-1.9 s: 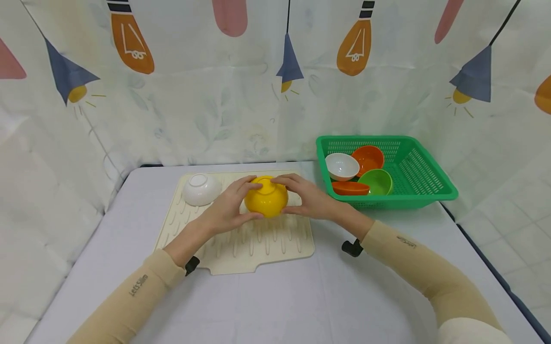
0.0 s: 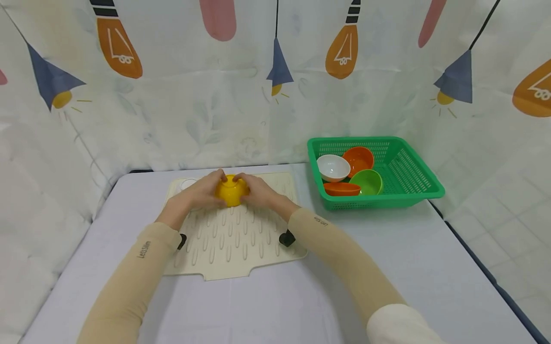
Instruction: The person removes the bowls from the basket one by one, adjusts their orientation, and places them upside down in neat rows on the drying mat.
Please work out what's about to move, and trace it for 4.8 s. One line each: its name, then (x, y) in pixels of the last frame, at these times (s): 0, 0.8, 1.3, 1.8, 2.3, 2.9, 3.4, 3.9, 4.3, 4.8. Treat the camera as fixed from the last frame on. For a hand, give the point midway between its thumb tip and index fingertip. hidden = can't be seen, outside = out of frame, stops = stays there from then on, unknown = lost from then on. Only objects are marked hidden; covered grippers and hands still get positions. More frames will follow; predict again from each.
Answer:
left hand: (215, 193) (215, 188) (173, 177) (148, 205) (151, 210) stops
right hand: (226, 190) (226, 191) (229, 190) (231, 189) (240, 185) (279, 167) (335, 134) (375, 134) (377, 141) (368, 149)

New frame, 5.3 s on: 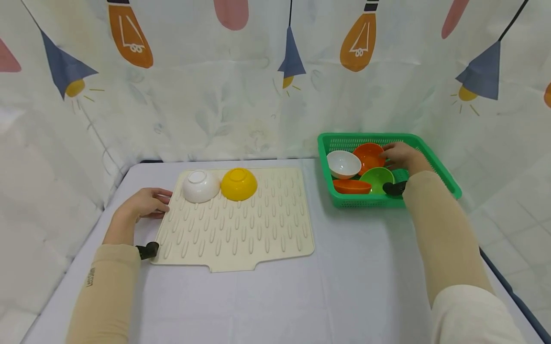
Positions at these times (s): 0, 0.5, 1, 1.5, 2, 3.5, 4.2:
orange bowl: (370, 157) (379, 152) (378, 143) (361, 134) (332, 139) (274, 193) (271, 199)
right hand: (376, 151) (389, 148) (387, 141) (367, 132) (341, 135) (278, 187) (278, 194)

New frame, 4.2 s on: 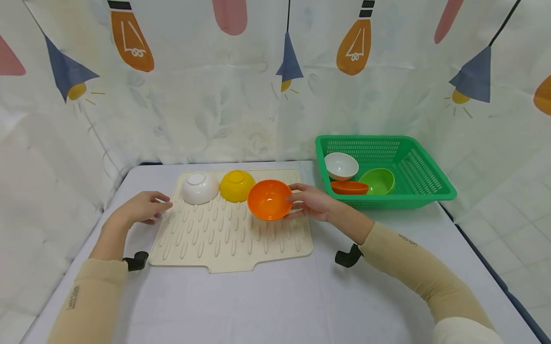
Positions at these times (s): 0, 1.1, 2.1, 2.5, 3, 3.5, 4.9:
orange bowl: (269, 200) (269, 203) (270, 204) (268, 205) (267, 201) (274, 210) (272, 209)
left hand: (159, 205) (238, 193) (244, 199) (242, 199) (249, 208) (258, 222) (263, 217)

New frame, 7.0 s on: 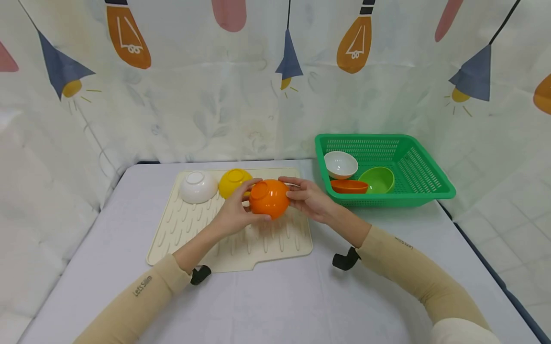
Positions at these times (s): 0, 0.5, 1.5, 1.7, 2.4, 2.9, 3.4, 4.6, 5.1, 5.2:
orange bowl: (269, 199) (270, 200) (273, 188) (274, 187) stops
left hand: (258, 199) (258, 200) (265, 187) (265, 186) (262, 180) (241, 182) (195, 180) (153, 208) stops
right hand: (274, 187) (267, 199) (268, 188) (268, 186) (269, 182) (273, 186) (289, 188) (382, 156) (384, 168) (384, 169)

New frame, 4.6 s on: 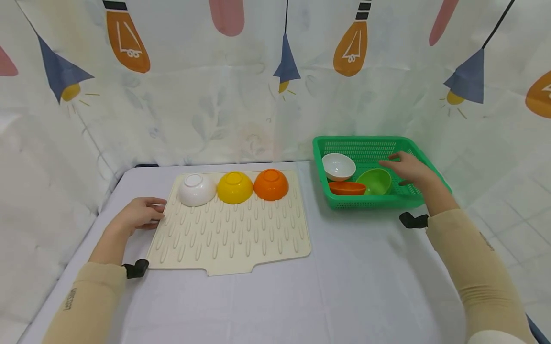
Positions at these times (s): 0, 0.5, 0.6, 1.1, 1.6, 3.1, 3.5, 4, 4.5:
green bowl: (374, 182) (374, 182) (374, 182) (372, 183) (373, 182) (359, 153) (342, 160) (322, 174) (311, 184)
right hand: (379, 158) (381, 170) (381, 171) (378, 174) (379, 173) (369, 149) (352, 157) (330, 167) (317, 178)

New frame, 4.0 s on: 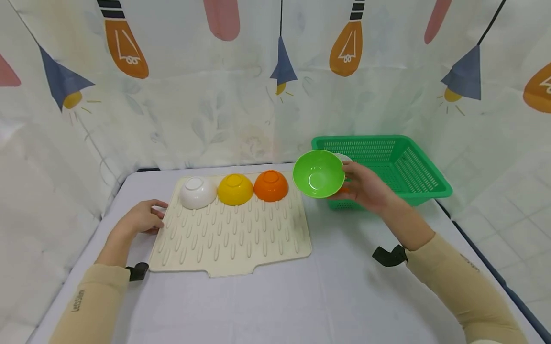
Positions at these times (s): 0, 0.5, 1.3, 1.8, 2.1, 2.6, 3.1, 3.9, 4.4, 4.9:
green bowl: (319, 174) (307, 184) (286, 206) (276, 216) (273, 221) (274, 221) (273, 219) (269, 219) (265, 212) (267, 216)
left hand: (152, 218) (157, 213) (218, 221) (243, 210) (247, 210) (250, 211) (248, 211) (245, 213) (245, 220) (252, 229)
right hand: (327, 167) (315, 178) (292, 197) (282, 208) (278, 212) (278, 211) (278, 209) stops

